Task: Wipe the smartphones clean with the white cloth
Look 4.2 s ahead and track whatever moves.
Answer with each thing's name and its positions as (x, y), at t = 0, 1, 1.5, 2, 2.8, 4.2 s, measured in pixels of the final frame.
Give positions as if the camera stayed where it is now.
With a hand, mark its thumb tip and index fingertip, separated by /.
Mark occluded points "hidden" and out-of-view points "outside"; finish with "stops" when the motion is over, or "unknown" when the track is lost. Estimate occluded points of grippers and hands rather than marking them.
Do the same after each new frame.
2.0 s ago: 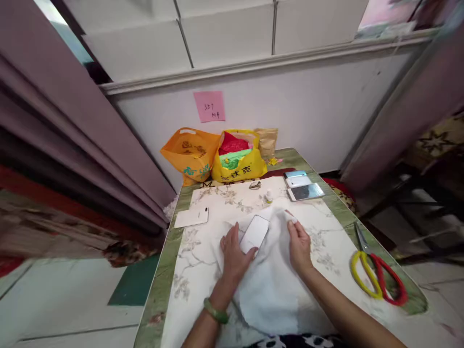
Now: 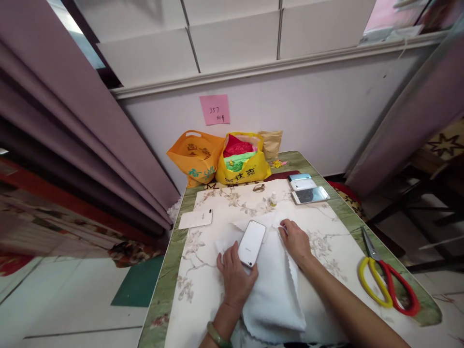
left hand: (250, 263)/(239, 243) (258, 263)/(245, 249) (257, 264)/(244, 249) (255, 263)/(244, 249) (257, 262)/(245, 248) (245, 261)/(248, 249)
right hand: (282, 227)/(282, 226) (248, 250)/(250, 249) (249, 255)/(250, 254) (250, 250)/(251, 250) (250, 251)/(252, 251) (253, 219)/(254, 221)

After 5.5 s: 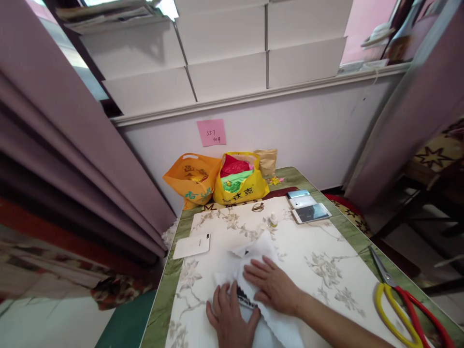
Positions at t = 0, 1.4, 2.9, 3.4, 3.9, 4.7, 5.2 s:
white smartphone: (244, 295) (243, 294) (245, 272) (245, 274) (246, 277) (247, 282) (248, 286)
white cloth: (267, 309) (269, 333) (256, 306) (245, 317) (253, 305) (266, 308) (280, 292)
left hand: (248, 304)/(235, 283) (251, 308)/(238, 289) (233, 308)/(236, 290) unknown
right hand: (254, 294)/(242, 274) (251, 283)/(244, 260) (271, 259)/(266, 247) (250, 320)/(235, 291) (261, 265)/(258, 244) (284, 267)/(281, 253) (315, 269)/(316, 266)

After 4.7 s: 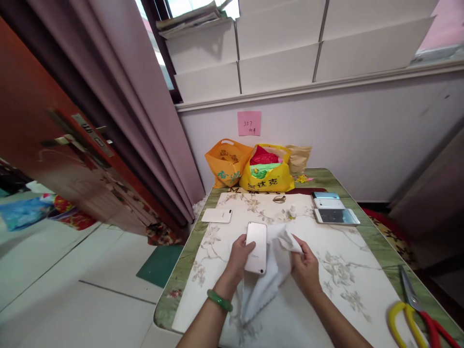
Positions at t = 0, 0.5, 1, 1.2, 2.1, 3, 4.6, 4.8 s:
white smartphone: (256, 247) (257, 251) (262, 252) (260, 251) hidden (249, 268) (254, 254) (250, 245)
white cloth: (268, 273) (283, 266) (286, 284) (281, 284) (269, 288) stops
left hand: (256, 242)/(256, 240) (259, 249)/(259, 243) (260, 248)/(260, 243) (256, 243)/(257, 241) (255, 246)/(262, 241) (249, 244)/(261, 243) stops
right hand: (292, 247)/(292, 237) (323, 258)/(325, 256) (323, 245)/(324, 252) (311, 239)/(309, 244) (258, 270)/(255, 245) (259, 265)/(258, 242) (266, 258)/(265, 239) (262, 277)/(252, 260)

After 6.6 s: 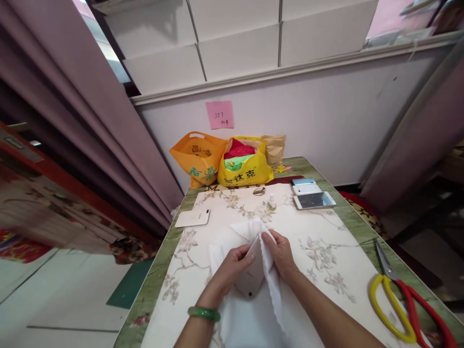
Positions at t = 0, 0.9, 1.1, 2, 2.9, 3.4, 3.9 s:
white smartphone: (251, 270) (261, 250) (260, 248) (249, 241) (247, 257) (247, 235) (247, 235)
left hand: (257, 256)/(261, 253) (261, 229)/(261, 237) (256, 224)/(256, 233) (230, 241)/(242, 251) (252, 238)/(250, 248) (245, 222)/(246, 230) (246, 224)/(246, 234)
right hand: (264, 235)/(263, 241) (278, 227)/(271, 236) (273, 231)/(268, 241) (271, 232)/(264, 237) (263, 238)/(258, 238) (260, 243)/(258, 249) (258, 244)/(259, 251)

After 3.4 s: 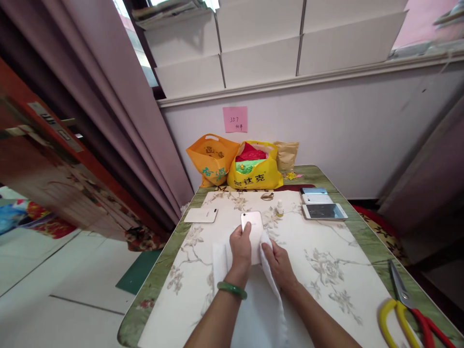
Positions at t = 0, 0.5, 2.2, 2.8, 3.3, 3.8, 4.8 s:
white smartphone: (252, 237) (253, 236) (242, 236) (241, 248) (242, 251) (237, 245) (238, 241)
white cloth: (260, 298) (259, 296) (255, 297) (264, 292) (271, 287) (249, 298) (241, 302)
left hand: (251, 223)/(252, 231) (252, 226)/(252, 235) (234, 230)/(239, 228) (235, 241)/(246, 234) (234, 242)/(245, 237) (236, 241)/(249, 240) (236, 242)/(249, 242)
right hand: (264, 245)/(262, 252) (263, 246)/(263, 254) (286, 235)/(273, 240) unknown

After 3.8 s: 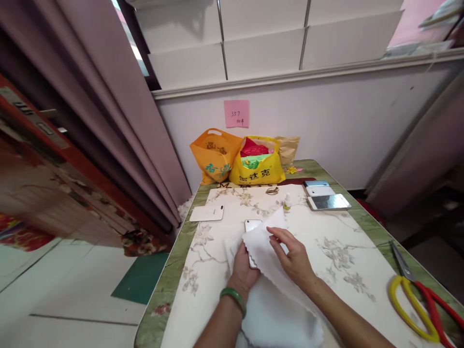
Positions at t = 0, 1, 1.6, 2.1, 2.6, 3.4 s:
white smartphone: (252, 239) (253, 235) (253, 237) (256, 244) (261, 245) (253, 248)
white cloth: (277, 288) (268, 293) (273, 298) (275, 297) (275, 292) (273, 291)
left hand: (252, 234)/(264, 233) (251, 236)/(263, 235) (253, 237)/(263, 236) (247, 235)/(264, 234) (259, 242)/(258, 232) (245, 235)/(261, 235)
right hand: (273, 244)/(267, 231) (259, 286)/(250, 253) (262, 285)/(251, 257) (291, 238)/(286, 234) (294, 236)/(293, 236) (265, 261)/(256, 243)

